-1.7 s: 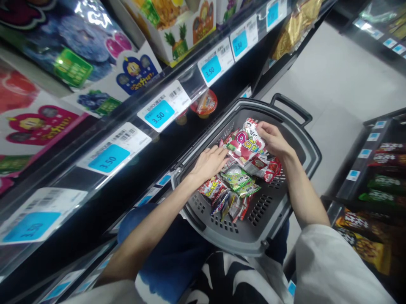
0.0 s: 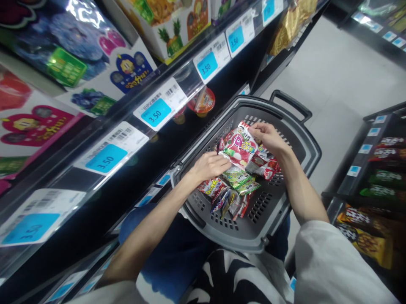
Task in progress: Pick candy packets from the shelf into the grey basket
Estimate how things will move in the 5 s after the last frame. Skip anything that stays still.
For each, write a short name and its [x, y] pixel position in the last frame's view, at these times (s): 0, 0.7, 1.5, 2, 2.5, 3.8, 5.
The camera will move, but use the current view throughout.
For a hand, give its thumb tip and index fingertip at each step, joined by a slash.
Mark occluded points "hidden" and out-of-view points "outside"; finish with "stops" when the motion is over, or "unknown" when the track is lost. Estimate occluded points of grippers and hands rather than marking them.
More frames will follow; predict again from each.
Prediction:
red and white lychee QQ candy packet: [239, 147] [242, 140] [245, 140] [245, 140] [245, 140] [244, 141] [240, 147]
left hand: [228, 162]/[225, 167] [228, 159]/[229, 158] [238, 153]/[228, 154] [238, 154]/[228, 153] [239, 156]/[230, 153] [239, 157]/[232, 154] [232, 168]/[235, 168]
right hand: [247, 130]/[250, 133] [256, 126]/[248, 131] [255, 121]/[257, 133] [255, 120]/[258, 132] [256, 121]/[258, 132] [253, 121]/[254, 130] [246, 136]/[245, 134]

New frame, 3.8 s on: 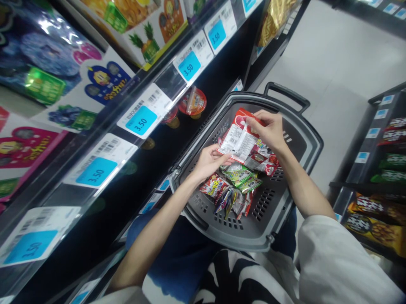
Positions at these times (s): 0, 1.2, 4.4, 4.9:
left hand: [236, 156]/[229, 153] [231, 167]/[235, 167] [228, 157]/[230, 161] unknown
right hand: [246, 118]/[249, 126] [240, 133]/[241, 131] unknown

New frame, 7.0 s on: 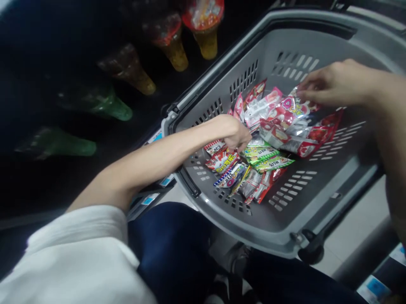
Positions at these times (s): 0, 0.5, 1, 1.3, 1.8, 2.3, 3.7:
red and white cola QQ candy packet: hidden [255, 95] [274, 84] [276, 86] [275, 88] [273, 100] [278, 93]
red and white lychee QQ candy packet: [292, 108] [313, 103] stops
left hand: [228, 148]/[237, 152] [279, 58]/[272, 64] [276, 78]/[266, 69] [282, 68]/[266, 67] [278, 71]/[270, 72] [279, 84]/[271, 86] [278, 69]/[274, 73]
right hand: [300, 98]/[301, 93] [279, 97]/[273, 77] [284, 88]/[281, 88] [286, 90]/[288, 76] [288, 88]/[285, 76] [287, 101]/[280, 96] [284, 81]/[285, 78]

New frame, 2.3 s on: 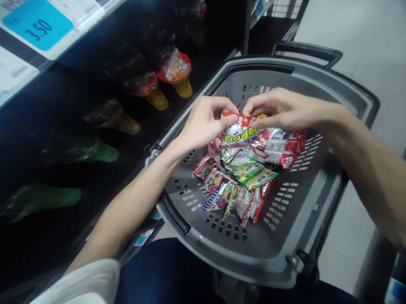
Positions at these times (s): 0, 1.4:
left hand: [242, 119]/[237, 120] [238, 108]/[237, 109]
right hand: [249, 134]/[245, 127] [243, 118]/[246, 114]

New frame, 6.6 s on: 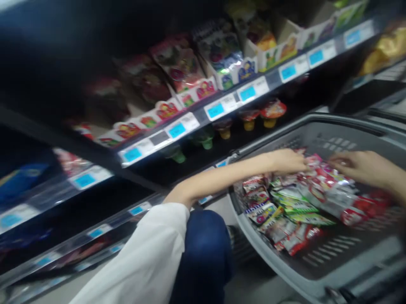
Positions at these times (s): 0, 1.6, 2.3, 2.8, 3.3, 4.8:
red and white lychee QQ candy packet: [325, 177] [318, 181] [324, 163] [322, 165] [322, 166] [334, 152]
left hand: [298, 171]/[307, 174] [321, 165]/[332, 179] [332, 135]/[334, 138] [322, 152]/[320, 149] [319, 155]/[320, 152] [333, 156]/[334, 142]
right hand: [332, 164]/[328, 164] [321, 167]/[321, 167] [329, 151]/[334, 151] [324, 156]/[329, 153] [323, 156]/[323, 151] [349, 138]/[355, 136]

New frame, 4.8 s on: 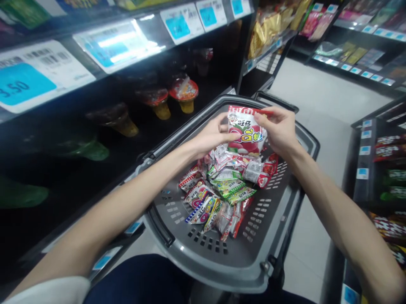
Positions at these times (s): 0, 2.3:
red and white lychee QQ candy packet: [246, 131] [246, 115]
left hand: [246, 137]/[245, 122] [246, 144]/[245, 104]
right hand: [253, 116]/[257, 114] [242, 122]/[236, 122]

